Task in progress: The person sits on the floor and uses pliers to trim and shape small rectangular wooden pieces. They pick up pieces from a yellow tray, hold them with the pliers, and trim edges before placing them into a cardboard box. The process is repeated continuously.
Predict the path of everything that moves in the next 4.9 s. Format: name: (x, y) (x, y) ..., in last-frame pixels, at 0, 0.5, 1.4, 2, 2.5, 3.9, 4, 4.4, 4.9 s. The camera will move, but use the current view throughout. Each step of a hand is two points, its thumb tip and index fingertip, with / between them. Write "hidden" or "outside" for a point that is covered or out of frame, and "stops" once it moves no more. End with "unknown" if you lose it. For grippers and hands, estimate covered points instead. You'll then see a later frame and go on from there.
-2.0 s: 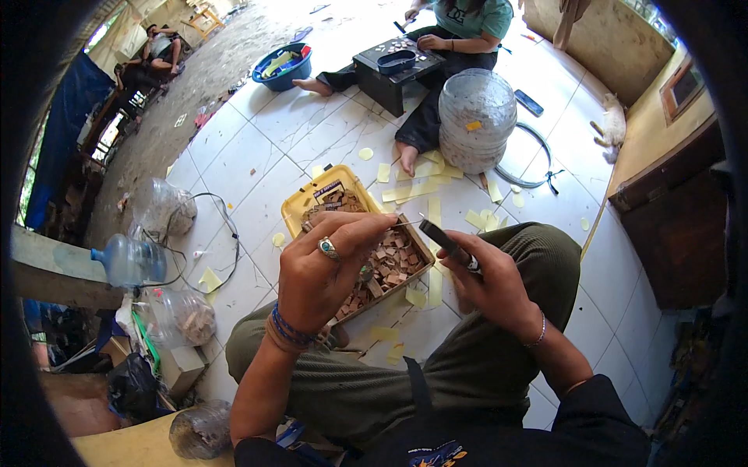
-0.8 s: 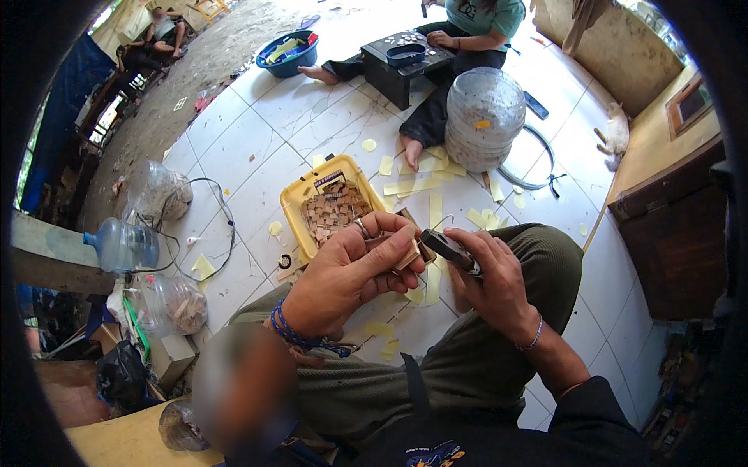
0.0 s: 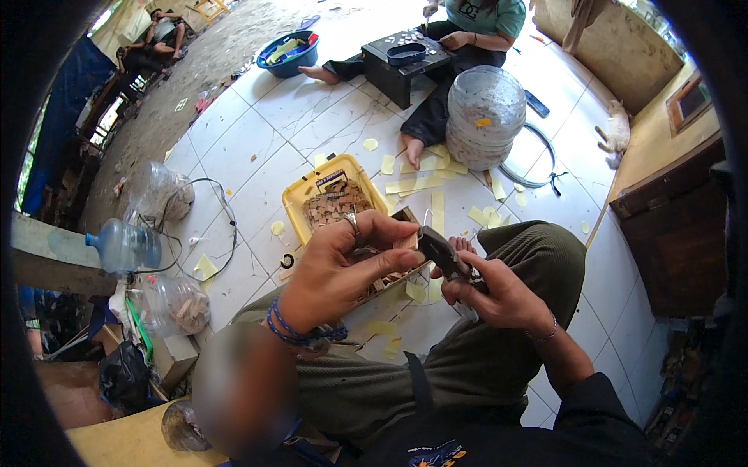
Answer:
metal pliers with worn white handles: (450, 262) (454, 248) (452, 252) (487, 228) (527, 229) (528, 222) stops
left hand: (409, 257)/(411, 231) (410, 258)/(415, 222) (409, 254)/(413, 221) (409, 248)/(412, 223) (389, 289)/(391, 276) (347, 239)/(343, 231) (348, 238)/(344, 230) (355, 233)/(346, 225) (355, 231)/(351, 225)
right hand: (449, 289)/(441, 270) (451, 271)/(450, 243) (449, 273)/(448, 246) (476, 242)/(467, 227) (538, 205)/(506, 206) (535, 209)/(503, 220) stops

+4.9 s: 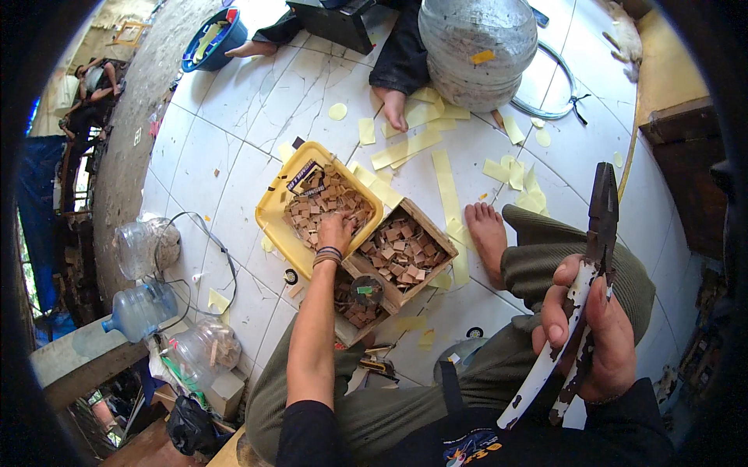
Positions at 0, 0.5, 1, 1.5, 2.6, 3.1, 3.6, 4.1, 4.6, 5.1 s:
metal pliers with worn white handles: (588, 284) (590, 284) (589, 281) (589, 282) (510, 324) (535, 317) (531, 314) (577, 311) (515, 334) (517, 312)
handful of small wooden pieces: hidden hidden hidden hidden (428, 364) (446, 346) (471, 360) (452, 361) (436, 357) (424, 335)
small wooden piece with wire: hidden hidden hidden hidden hidden hidden hidden (521, 300) (455, 342) (457, 338)
left hand: (353, 221)/(347, 213) (317, 217)/(314, 213) (331, 233)/(332, 214) (330, 233)/(329, 226) (412, 327)/(444, 339) (421, 326)/(453, 312) (466, 346)/(488, 318) (438, 333)/(468, 327) (403, 334)/(440, 309) (442, 336)/(438, 299)
right hand: (603, 275)/(547, 270) (603, 278)/(549, 274) (602, 282)/(547, 278) (600, 281)/(545, 277) (477, 368)/(469, 319) (489, 347)/(489, 312) (488, 340)/(494, 307) (534, 318)/(543, 285) (465, 355)/(470, 331) (485, 337)/(481, 306)

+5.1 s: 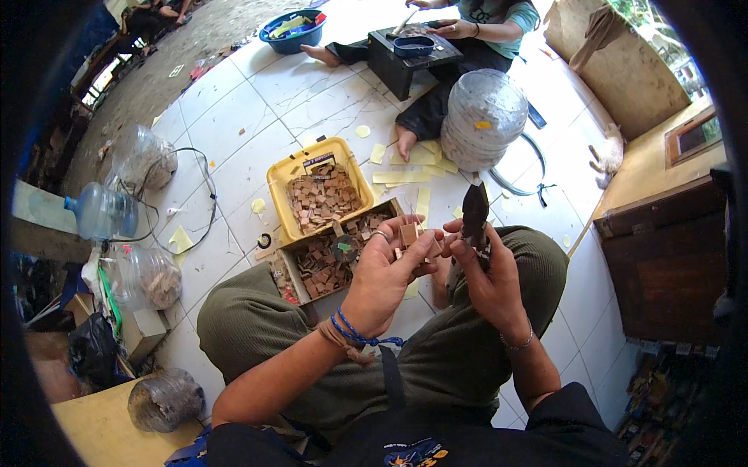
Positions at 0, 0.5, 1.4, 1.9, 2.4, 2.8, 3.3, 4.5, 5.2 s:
metal pliers with worn white handles: (475, 231) (462, 243) (462, 243) (474, 235) (470, 235) (468, 237) (458, 243) stops
handful of small wooden pieces: (409, 239) (406, 238) (399, 226) (388, 246) (390, 267) (380, 246) (380, 247) (382, 252) (385, 255)
small wooden piece with wire: (431, 248) (430, 252) (431, 235) (433, 237) (424, 235) (426, 236) (424, 232) (421, 228) (418, 227)
left hand: (425, 231)/(423, 220) (428, 233)/(425, 223) (423, 231)/(419, 204) (369, 202)/(389, 224) (395, 211)/(419, 231) (415, 222)/(420, 223) (413, 224)/(419, 222) (428, 235)/(423, 212) (426, 239)/(427, 214)
right hand: (452, 245)/(451, 227) (445, 258)/(446, 230) (447, 259)/(450, 232) (457, 252)/(463, 227) (454, 252)/(461, 227) (454, 252)/(461, 227) (446, 257)/(452, 231) (456, 256)/(454, 227) (459, 255)/(458, 226)

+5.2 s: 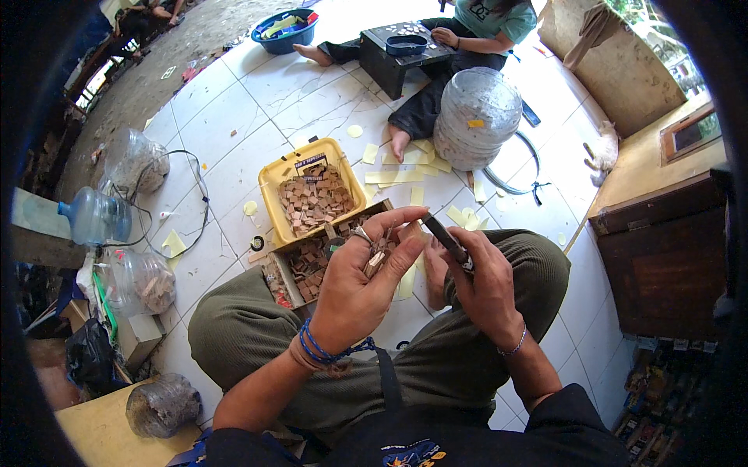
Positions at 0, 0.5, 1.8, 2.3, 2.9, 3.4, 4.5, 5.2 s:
metal pliers with worn white handles: (453, 248) (454, 245) (443, 284) (444, 256) (446, 253) (445, 257) (453, 256) (402, 338)
small wooden piece with wire: (410, 231) (411, 231) (404, 253) (399, 236) (402, 234) (403, 236) (408, 239) hidden
left hand: (419, 244)/(419, 217) (417, 239)/(416, 215) (409, 266)/(403, 255) (395, 251)/(398, 224) (395, 247)/(400, 219) (399, 247)/(403, 220) (402, 234)/(426, 262) (350, 192)/(371, 228)
right hand: (452, 258)/(451, 228) (451, 257)/(453, 230) (431, 301)/(420, 285) (433, 273)/(432, 253) (434, 273)/(437, 251) (435, 274)/(435, 254) (441, 266)/(450, 241) (414, 331)/(399, 311)

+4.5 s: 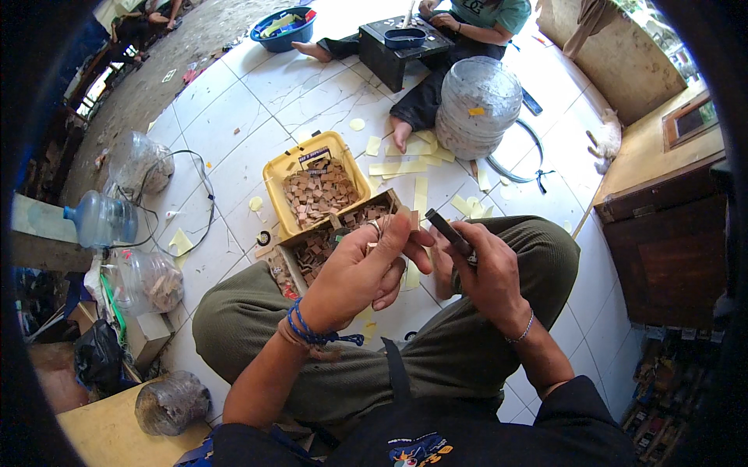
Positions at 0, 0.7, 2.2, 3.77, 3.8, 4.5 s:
metal pliers with worn white handles: (457, 241) (408, 324) (455, 256) (496, 239) (498, 240) (518, 239)
handful of small wooden pieces: (373, 246) hidden (378, 250) (395, 276) (395, 276) hidden
small wooden piece with wire: (410, 221) hidden (414, 223) (429, 251) (430, 249) (438, 254)
left hand: (403, 216)/(429, 245) (351, 177)/(373, 212) (410, 225)/(422, 257) (433, 255)/(454, 260) (434, 255)/(454, 260) (420, 242)/(447, 280)
right hand: (445, 251)/(453, 225) (420, 317)/(404, 296) (443, 268)/(451, 242) (470, 244)/(460, 232) (470, 243)/(463, 234) (492, 238)/(485, 240)

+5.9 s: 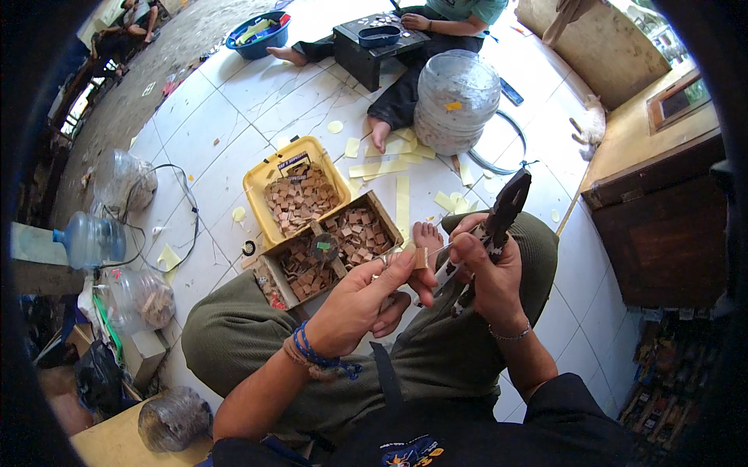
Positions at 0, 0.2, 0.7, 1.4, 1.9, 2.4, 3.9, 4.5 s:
metal pliers with worn white handles: (492, 237) (492, 236) (491, 237) (489, 239) (484, 245) (465, 241) (480, 124) (490, 129)
left hand: (402, 249)/(431, 282) (403, 249)/(431, 282) (403, 249)/(432, 280) (403, 246)/(433, 278) (403, 248)/(426, 273) (412, 261)/(424, 257) unknown
right hand: (462, 235)/(453, 231) (463, 234)/(454, 230) (464, 235)/(453, 233) (460, 238)/(452, 235) (447, 247)/(447, 235) (429, 257)/(427, 244) (473, 136)/(482, 136) (481, 141)/(490, 142)

